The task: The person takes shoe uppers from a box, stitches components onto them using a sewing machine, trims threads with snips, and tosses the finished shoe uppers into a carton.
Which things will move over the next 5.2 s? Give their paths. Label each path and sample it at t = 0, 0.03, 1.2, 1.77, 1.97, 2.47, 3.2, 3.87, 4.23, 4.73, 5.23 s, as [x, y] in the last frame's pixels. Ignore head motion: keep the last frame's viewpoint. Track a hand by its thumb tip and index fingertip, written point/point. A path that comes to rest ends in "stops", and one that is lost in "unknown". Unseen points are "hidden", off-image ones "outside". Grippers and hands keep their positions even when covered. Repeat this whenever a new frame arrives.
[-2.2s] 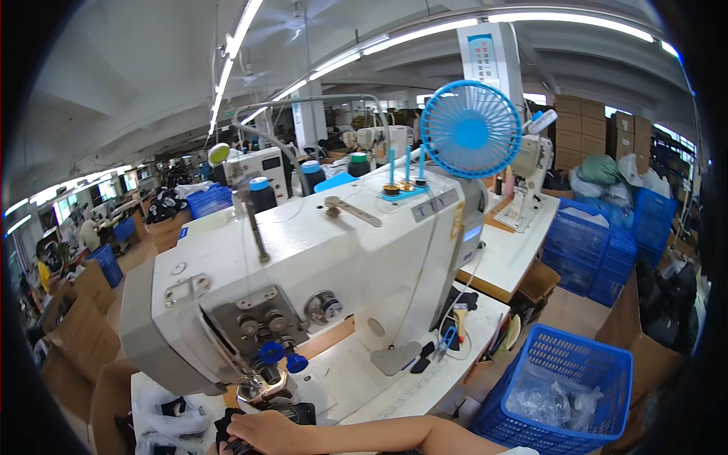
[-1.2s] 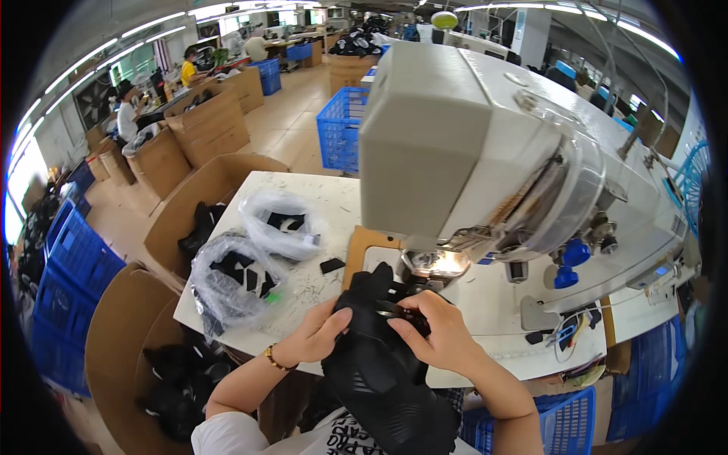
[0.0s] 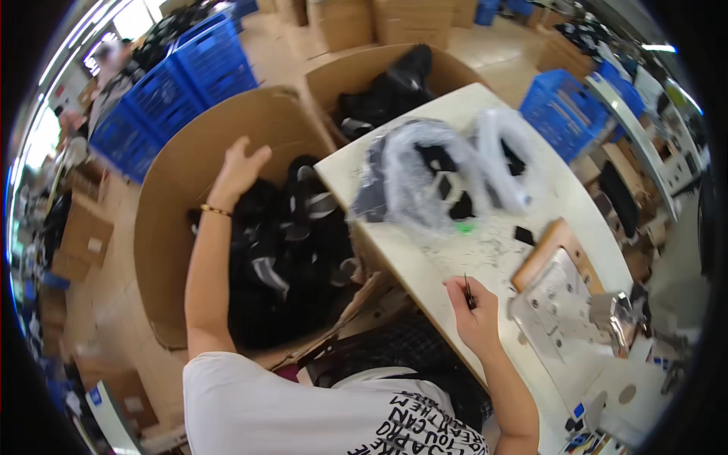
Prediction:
black shoe upper: hidden hidden [214, 172] [521, 283] [495, 402] [557, 377] [560, 368] [548, 388] [556, 395] [562, 392] [561, 388]
black thread snips: [469, 295] [452, 287] [430, 241] [580, 314] [587, 330] [598, 362] [601, 365] hidden hidden hidden hidden
small black patch: hidden hidden hidden hidden hidden hidden [437, 172] [604, 332] [606, 332] [612, 337] hidden
left hand: [268, 144]/[248, 132] [265, 170]/[245, 158] [221, 207]/[222, 215] [436, 444]/[470, 418] [544, 393]/[556, 338] [606, 333]/[616, 297] [441, 189]/[439, 174] [583, 326]/[600, 327] [583, 331]/[602, 336] [589, 336]/[608, 333] [590, 331]/[606, 329]
right hand: [453, 291]/[454, 287] [440, 281]/[440, 281] [413, 236]/[401, 250] [560, 309]/[561, 303] [526, 376]/[525, 380] [591, 355]/[590, 362] [588, 357]/[603, 341] [555, 363]/[568, 356] [578, 362]/[580, 346] [578, 363]/[593, 342] [584, 355]/[581, 345]

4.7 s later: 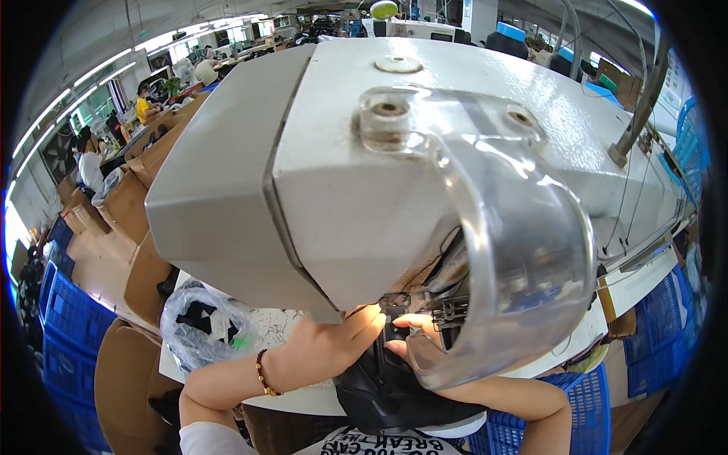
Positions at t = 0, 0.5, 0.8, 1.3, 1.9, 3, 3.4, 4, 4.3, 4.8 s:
black shoe upper: [392, 392] [388, 390] [385, 387] [388, 390] [382, 397] [360, 398] [331, 408] [317, 401] [287, 379] [128, 216]
black thread snips: hidden hidden hidden hidden hidden [388, 381] [278, 415] [275, 346] [310, 338] [304, 379]
left hand: [358, 341]/[376, 319] [357, 335]/[372, 318] [362, 331]/[370, 312] [354, 325]/[373, 313] [341, 322]/[356, 305] [335, 337]/[316, 334] [263, 379]/[251, 364] [254, 357]/[257, 379] [208, 330]/[225, 350] [123, 327]/[118, 317]
right hand: [399, 350]/[391, 326] [392, 344]/[388, 335] [392, 343]/[393, 338] [406, 345]/[403, 335] [396, 337]/[398, 327] [372, 374]/[361, 367] [285, 412]/[279, 396] [277, 355]/[280, 342] [295, 347]/[300, 327] [284, 385]/[284, 373]

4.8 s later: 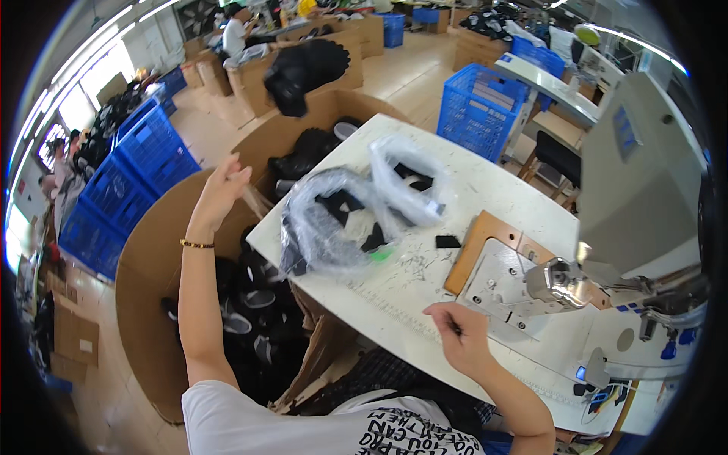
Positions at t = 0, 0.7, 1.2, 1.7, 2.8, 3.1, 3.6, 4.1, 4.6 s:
black shoe upper: [305, 73] [263, 158] [263, 158] [263, 158] hidden hidden hidden hidden hidden
black shoe upper: hidden [293, 329] [277, 337] [240, 307] [490, 380] [523, 368] [518, 368] [517, 367] [525, 345]
black thread snips: [454, 325] [368, 273] [369, 286] [364, 283] [530, 357] [561, 342] [547, 351] [551, 345] [567, 328]
left hand: [245, 172]/[238, 160] [277, 341]/[273, 347] [291, 349]/[280, 342] [214, 311]/[220, 318] [495, 320]/[485, 319] [540, 307]/[528, 306] [514, 317]/[510, 314] [534, 319]/[513, 308] [530, 269]/[525, 248]
right hand: [428, 322]/[433, 310] [349, 276]/[352, 283] [347, 290]/[366, 297] [344, 283]/[349, 290] [517, 352]/[508, 357] [551, 336]/[543, 354] [534, 342]/[536, 353] [544, 334]/[535, 350] [551, 318]/[561, 311]

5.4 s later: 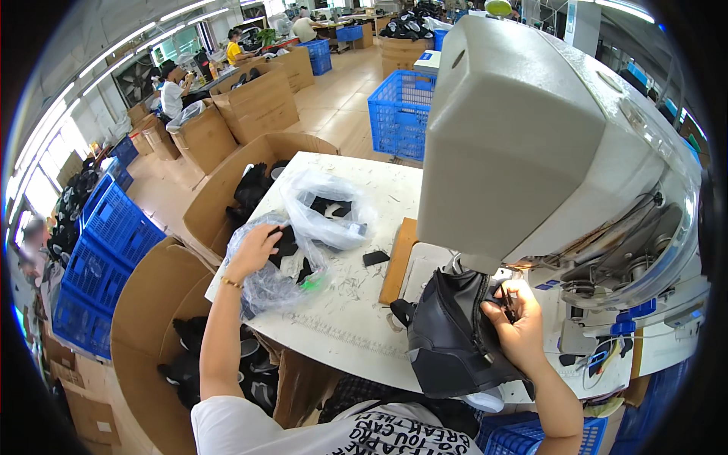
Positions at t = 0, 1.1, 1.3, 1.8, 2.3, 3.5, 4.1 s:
black shoe upper: [455, 339] [459, 341] [459, 343] [466, 377] [467, 382] [465, 375] [460, 372]
small black patch: hidden [317, 236] [431, 287] [462, 274] [463, 280] [482, 287] hidden
left hand: [276, 239]/[279, 234] [308, 246]/[315, 233] [404, 295]/[412, 282] [446, 321]/[464, 307] [440, 322]/[460, 311] [450, 322]/[468, 304] [451, 307]/[475, 289]
right hand: [485, 307]/[499, 299] [484, 305]/[496, 297] [476, 315]/[487, 304] [475, 332]/[467, 323] [476, 332]/[463, 323] [466, 334]/[470, 327] [471, 327]/[474, 316]

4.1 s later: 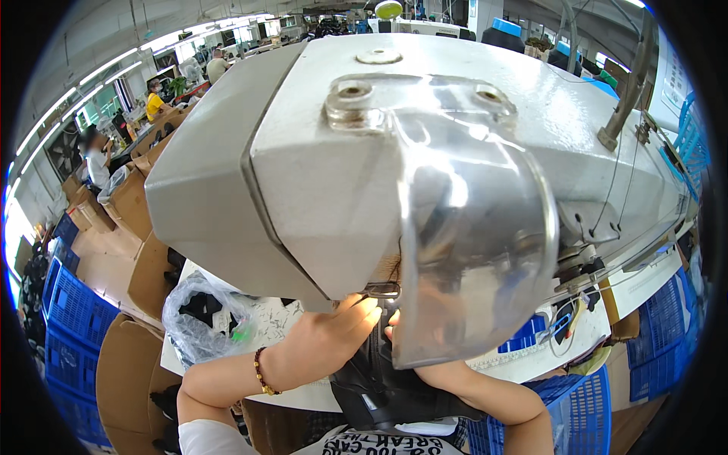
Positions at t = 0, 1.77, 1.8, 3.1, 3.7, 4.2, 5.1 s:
black shoe upper: [389, 389] [387, 377] [388, 377] [380, 364] [386, 396] [397, 390] [187, 272]
black thread snips: hidden hidden hidden [402, 344] [336, 370] [348, 366] [280, 372]
left hand: [353, 332]/[372, 311] [349, 316]/[367, 299] [347, 316]/[366, 302] [346, 326]/[334, 322] [293, 379]/[312, 380] [292, 375]/[316, 380] [145, 369]/[147, 376]
right hand: [393, 342]/[393, 331] [410, 329]/[407, 332] [410, 329]/[406, 331] [384, 350]/[385, 338] [333, 385]/[343, 363] [322, 376]/[325, 358] [264, 373]/[267, 372]

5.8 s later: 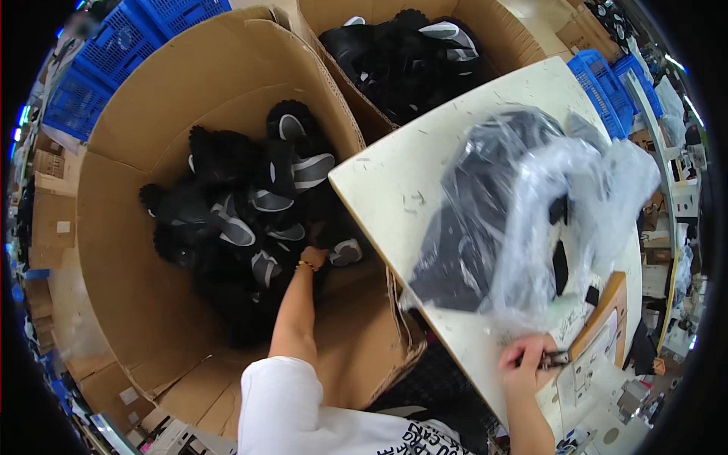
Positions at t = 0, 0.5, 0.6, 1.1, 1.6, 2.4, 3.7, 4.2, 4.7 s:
black shoe upper: [336, 245] [307, 250] [297, 252] [172, 273] outside [561, 439] outside outside [585, 449]
black thread snips: [551, 359] [541, 383] [544, 381] [536, 343] [569, 427] [613, 401] outside [588, 452] [612, 438]
left hand: [338, 253]/[331, 254] [364, 242]/[361, 242] [351, 249]/[348, 248] [96, 334]/[131, 336] unknown
right hand: [539, 342]/[522, 355] [527, 371]/[516, 375] [514, 375]/[510, 364] [527, 333]/[506, 340] [595, 420]/[574, 398] [611, 407]/[597, 405] outside [593, 449]/[586, 446] [609, 437]/[615, 429]

